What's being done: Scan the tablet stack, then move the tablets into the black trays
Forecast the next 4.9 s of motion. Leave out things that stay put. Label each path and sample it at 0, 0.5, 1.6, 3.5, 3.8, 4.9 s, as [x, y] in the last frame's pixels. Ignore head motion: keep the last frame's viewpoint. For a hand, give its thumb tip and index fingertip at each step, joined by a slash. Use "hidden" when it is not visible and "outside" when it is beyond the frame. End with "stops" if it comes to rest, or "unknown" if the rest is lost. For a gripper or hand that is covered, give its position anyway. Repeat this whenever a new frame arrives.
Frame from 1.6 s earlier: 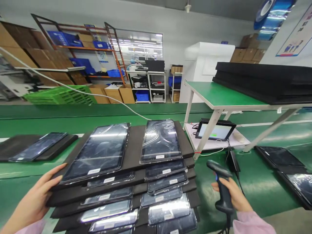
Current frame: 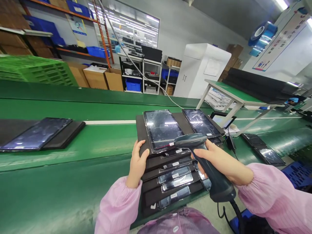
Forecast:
black handheld barcode scanner: [207, 162] [210, 165] [214, 173] [247, 167] [224, 182] [208, 200]
right hand: [193, 150]/[195, 149] [195, 152]/[198, 151] [201, 162]/[201, 156] [235, 160]/[236, 160] [213, 172]/[208, 166] [198, 189]/[196, 177]

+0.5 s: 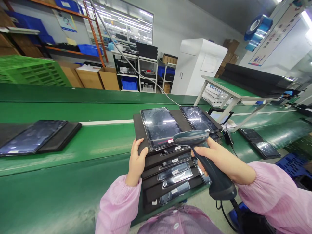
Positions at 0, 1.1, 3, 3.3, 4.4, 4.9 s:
black handheld barcode scanner: [207, 159] [212, 167] [243, 160] [222, 175] [207, 193] [239, 174]
right hand: [193, 147]/[196, 146] [199, 157]/[199, 151] [232, 153]/[233, 154] [211, 166]/[207, 160] [196, 183]/[195, 171] [230, 168]/[227, 158]

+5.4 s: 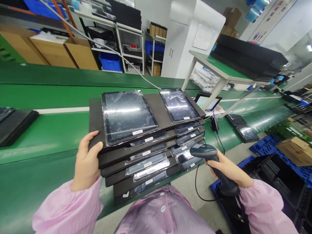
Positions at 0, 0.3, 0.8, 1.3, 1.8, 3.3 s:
black handheld barcode scanner: [215, 166] [216, 173] [214, 178] [175, 195] [173, 206] [169, 205]
right hand: [206, 160]/[205, 148] [208, 166]/[206, 154] [206, 171]/[205, 161] [166, 189]/[170, 170] [164, 198]/[169, 177] [162, 203]/[168, 178]

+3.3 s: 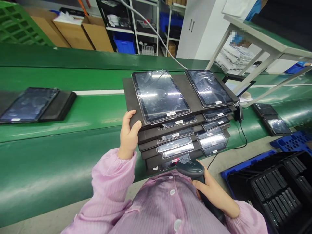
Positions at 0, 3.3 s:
plastic-wrapped tablet: [159, 96] [153, 101]
bunch of plastic-wrapped tablets: [209, 88] [177, 93]
left hand: [138, 123]/[135, 112] [154, 100]/[146, 106]
right hand: [194, 181]/[195, 161] [191, 83]/[189, 85]

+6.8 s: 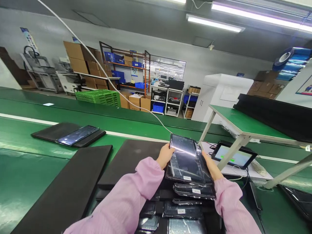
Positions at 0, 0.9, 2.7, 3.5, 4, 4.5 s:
bunch of plastic-wrapped tablets: [186, 159] [187, 136] hidden hidden hidden hidden
left hand: [175, 148]/[176, 147] [174, 143]/[169, 133] unknown
right hand: [200, 151]/[196, 154] [192, 144]/[195, 139] unknown

